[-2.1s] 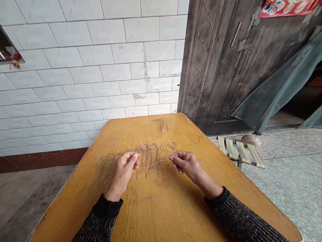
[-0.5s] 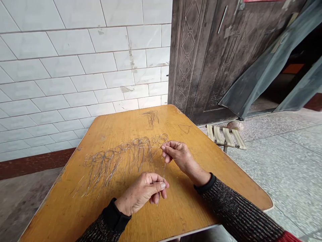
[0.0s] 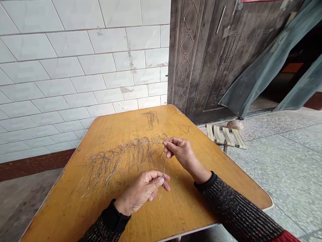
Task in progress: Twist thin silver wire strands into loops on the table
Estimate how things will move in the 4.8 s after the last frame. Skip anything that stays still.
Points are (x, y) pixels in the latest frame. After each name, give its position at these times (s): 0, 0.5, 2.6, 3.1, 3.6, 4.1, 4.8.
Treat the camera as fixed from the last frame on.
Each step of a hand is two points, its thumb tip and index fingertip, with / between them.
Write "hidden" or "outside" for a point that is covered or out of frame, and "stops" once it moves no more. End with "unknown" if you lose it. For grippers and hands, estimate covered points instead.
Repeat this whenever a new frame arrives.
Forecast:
thin silver wire strand: (165, 165) (153, 160) (151, 119) hidden hidden hidden hidden
left hand: (165, 178)/(169, 181) (156, 168)/(157, 171) (160, 178)/(162, 182) (152, 174)/(160, 174) (151, 172)/(158, 173) (158, 179)/(158, 184) (149, 171)/(154, 175)
right hand: (163, 142)/(166, 149) (163, 143)/(159, 147) (155, 115)/(155, 116) (170, 136)/(170, 138) (167, 139)/(170, 144) (166, 143)/(168, 145) (161, 136)/(160, 131)

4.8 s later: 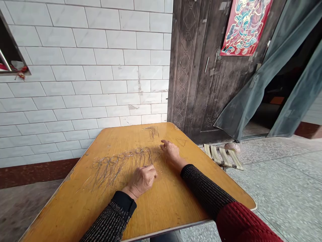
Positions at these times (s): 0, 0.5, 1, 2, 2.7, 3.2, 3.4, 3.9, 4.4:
thin silver wire strand: (163, 147) (161, 147) (163, 148) (151, 157) (146, 155) (148, 157) (150, 157) (153, 157) (154, 152)
left hand: (150, 174)/(155, 179) (146, 170)/(152, 175) (142, 165)/(148, 169) (148, 157)/(149, 160) (141, 154)/(143, 156) (148, 158)/(147, 159) (150, 159)/(148, 159) (151, 159)/(149, 157) (143, 155)/(143, 155)
right hand: (162, 146)/(161, 143) (160, 144)/(157, 144) (161, 142)/(160, 142) (151, 157)/(149, 156) (150, 160)/(143, 156) (150, 156)/(146, 153) (149, 158)/(146, 155) (149, 161)/(144, 157) (155, 156)/(151, 154)

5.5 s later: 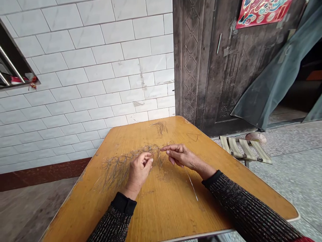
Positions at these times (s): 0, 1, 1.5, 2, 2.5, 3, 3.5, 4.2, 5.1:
thin silver wire strand: (185, 168) (192, 169) (191, 170) (183, 176) (181, 177) (177, 176) (169, 178) (165, 182) (165, 172)
left hand: (151, 160)/(152, 156) (150, 164)/(151, 169) (148, 163)/(148, 167) (157, 167)/(160, 168) (154, 168)/(158, 169) (154, 165)/(157, 166) (153, 164)/(157, 166) (158, 168)/(160, 172) (155, 162)/(161, 161)
right hand: (166, 152)/(159, 151) (172, 157)/(167, 159) (171, 155)/(167, 158) (164, 164)/(160, 166) (164, 163)/(165, 166) (163, 165)/(163, 168) (160, 167)/(164, 174) (163, 177)/(166, 180) (161, 163)/(166, 170)

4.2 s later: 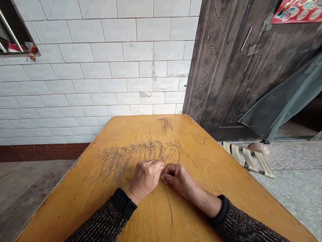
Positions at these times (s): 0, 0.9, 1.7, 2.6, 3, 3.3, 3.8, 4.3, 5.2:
thin silver wire strand: (166, 183) (169, 173) (172, 176) (174, 168) (176, 168) (179, 166) (183, 167) (184, 166) (186, 167)
left hand: (161, 167)/(162, 172) (159, 161)/(165, 160) (172, 174)/(170, 174) (174, 179)/(175, 179) (177, 182)/(177, 185) (180, 187)/(179, 186) (181, 194)/(182, 194) (181, 201)/(182, 201) (186, 201)/(185, 203)
right hand: (165, 177)/(167, 182) (165, 162)/(169, 171) (170, 159)/(170, 161) (173, 152)/(175, 158) (174, 153)/(177, 158) (179, 148)/(181, 153) (181, 146)/(183, 151) stops

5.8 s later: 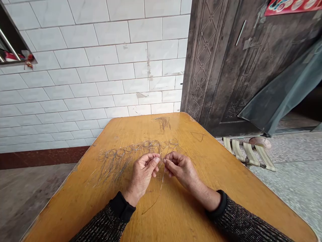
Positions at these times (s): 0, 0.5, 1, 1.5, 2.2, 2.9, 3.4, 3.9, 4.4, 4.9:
thin silver wire strand: (164, 172) (166, 172) (168, 173) (168, 174) (171, 170) (161, 172) (170, 173) (178, 187) (167, 171) (163, 167)
left hand: (159, 157)/(160, 158) (155, 155)/(157, 156) (147, 151)/(148, 153) (145, 150)/(149, 154) (153, 155)/(153, 156) (148, 153)/(149, 153) (163, 163)/(166, 169) (162, 163)/(167, 159) (156, 158)/(158, 157) (151, 155)/(151, 164)
right hand: (163, 160)/(166, 165) (164, 159)/(166, 164) (166, 160)/(167, 163) (166, 161)/(166, 164) (170, 155)/(169, 158) (162, 163)/(162, 160) (169, 152)/(170, 157) (166, 168)/(164, 177) (165, 171)/(161, 177) (166, 170)/(161, 174)

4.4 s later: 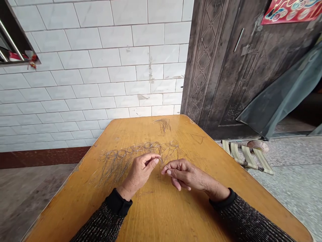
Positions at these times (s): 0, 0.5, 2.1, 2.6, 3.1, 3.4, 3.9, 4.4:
thin silver wire strand: (169, 172) (165, 168) (165, 124) hidden hidden hidden hidden hidden
thin silver wire strand: (175, 148) (175, 148) (175, 148) (175, 148) (175, 148) (177, 147) (179, 145) (182, 148)
left hand: (158, 159)/(160, 158) (153, 156)/(153, 164) unknown
right hand: (167, 172)/(162, 178) (167, 171)/(163, 175) (167, 121)/(167, 121) (180, 135)/(179, 136) (179, 147)/(182, 151) (182, 149)/(182, 151) (183, 146)/(182, 149) (181, 144)/(182, 148)

